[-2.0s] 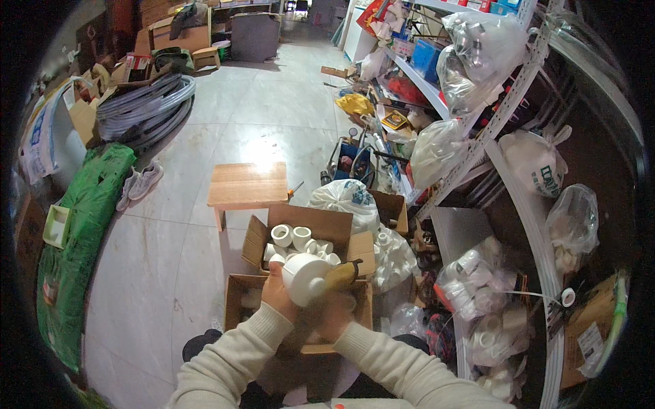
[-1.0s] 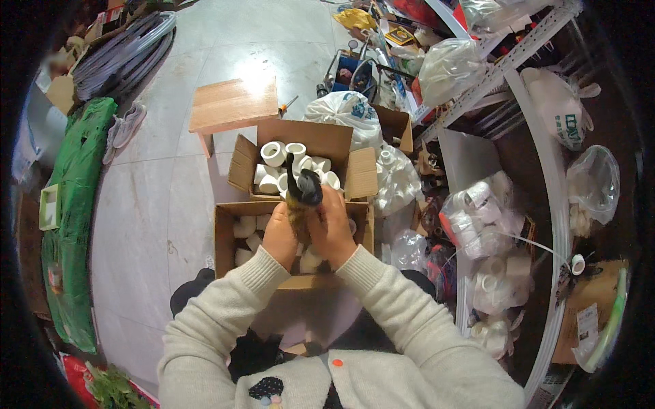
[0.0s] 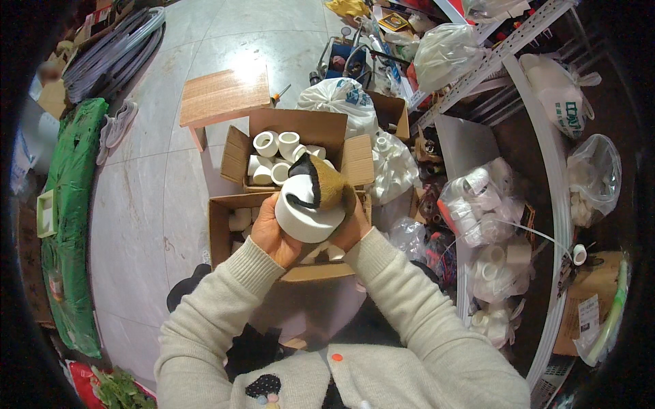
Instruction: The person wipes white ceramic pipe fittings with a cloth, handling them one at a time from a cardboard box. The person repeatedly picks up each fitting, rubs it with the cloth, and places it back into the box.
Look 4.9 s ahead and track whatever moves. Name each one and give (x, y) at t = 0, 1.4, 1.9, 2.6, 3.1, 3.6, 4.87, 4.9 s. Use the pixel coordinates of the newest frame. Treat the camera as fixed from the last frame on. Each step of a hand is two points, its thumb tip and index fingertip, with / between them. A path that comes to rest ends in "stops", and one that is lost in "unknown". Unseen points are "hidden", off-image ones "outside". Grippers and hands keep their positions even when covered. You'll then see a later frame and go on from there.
olive-brown cloth: (321, 182) (346, 185) (298, 195) (311, 212) (331, 191) (352, 195) (348, 181) (348, 178)
wide white reducer fitting: (305, 213) (281, 203) (274, 201) (291, 210) (272, 182) (272, 163) stops
left hand: (278, 191)/(303, 187) (275, 190)/(303, 196) (248, 178)/(295, 180) (281, 204)/(290, 178) (263, 166)/(275, 166) (257, 152)/(260, 160) (261, 203)/(263, 204) (262, 202)/(265, 203)
right hand: (341, 178)/(314, 178) (374, 159)/(353, 153) (309, 237)/(293, 216) (307, 244)/(299, 230) (341, 210)/(326, 184) (358, 186)/(360, 167) (351, 177)/(348, 166) (350, 182)/(347, 169)

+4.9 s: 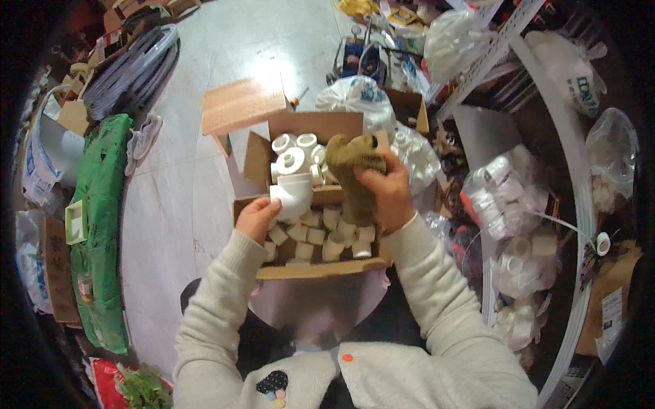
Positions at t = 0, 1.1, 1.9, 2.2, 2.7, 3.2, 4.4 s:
olive-brown cloth: (353, 172) (313, 184) (342, 179) (335, 148) (336, 155) (331, 178) (338, 180)
white elbow pipe fitting: (293, 196) hidden (305, 169) (326, 183) (324, 181) (301, 184) (295, 190)
left hand: (279, 201)/(282, 202) (314, 206)/(318, 201) (305, 192)/(312, 186) (317, 200)/(326, 195) (303, 187)/(315, 189) (292, 189)/(301, 182) (289, 191)/(287, 184)
right hand: (354, 175)/(352, 163) (311, 202)/(326, 175) (324, 193)/(313, 191) (351, 165)/(323, 171) (356, 166)/(331, 165) (308, 209)/(316, 183) (315, 209)/(315, 197)

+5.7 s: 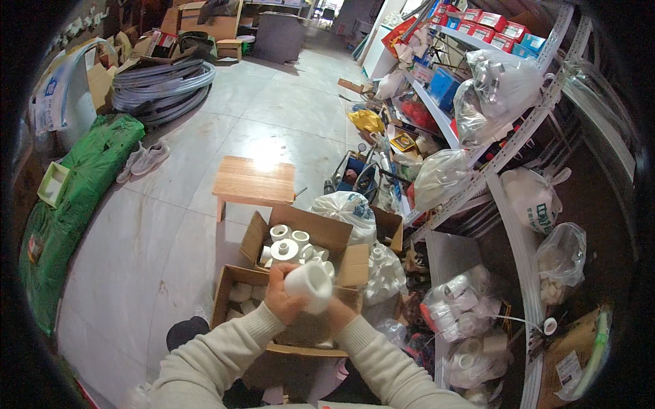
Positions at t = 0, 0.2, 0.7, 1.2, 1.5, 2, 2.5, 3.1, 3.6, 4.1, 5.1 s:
olive-brown cloth: (312, 325) (314, 313) (296, 291) (296, 334) (320, 307) (315, 290) (313, 318) (330, 308) (313, 324) (296, 310) (324, 296)
white elbow pipe fitting: (309, 286) (306, 285) (300, 278) (295, 271) (280, 265) (300, 274) (293, 282) (298, 303) (305, 275) (296, 283) (283, 253)
left hand: (310, 298)/(293, 268) (310, 292)/(290, 270) (292, 268)/(305, 273) (275, 253)/(290, 254) (254, 240)/(286, 246) (290, 261)/(288, 262) (283, 249)/(297, 259) (303, 275)/(316, 288) (295, 277)/(299, 255) (303, 274)/(298, 268) (253, 226)/(285, 234)
right hand: (304, 287)/(292, 278) (311, 282)/(309, 271) (313, 289)/(317, 280) (294, 306)/(281, 311) (323, 317)/(307, 301) (300, 317)/(304, 309) (312, 314)/(295, 307) (329, 320)/(313, 309) (315, 320)/(302, 307) (296, 320)/(302, 316) (323, 311)/(316, 295)

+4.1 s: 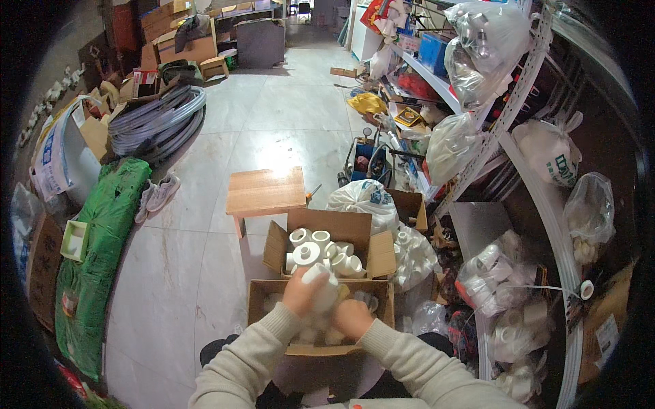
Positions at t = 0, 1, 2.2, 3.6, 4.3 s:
olive-brown cloth: (327, 312) (350, 296) (400, 275) (363, 270) (344, 278)
white elbow pipe fitting: (320, 287) (299, 261) (330, 260) (313, 268) hidden
left hand: (326, 276)/(321, 271) (266, 239)/(301, 240) (319, 243)/(315, 254) (302, 291)/(297, 291) (336, 296)/(342, 292)
right hand: (329, 322)/(335, 316) (350, 311)/(342, 296) (393, 275)/(393, 266) (373, 268)/(371, 276) (340, 288)/(342, 278)

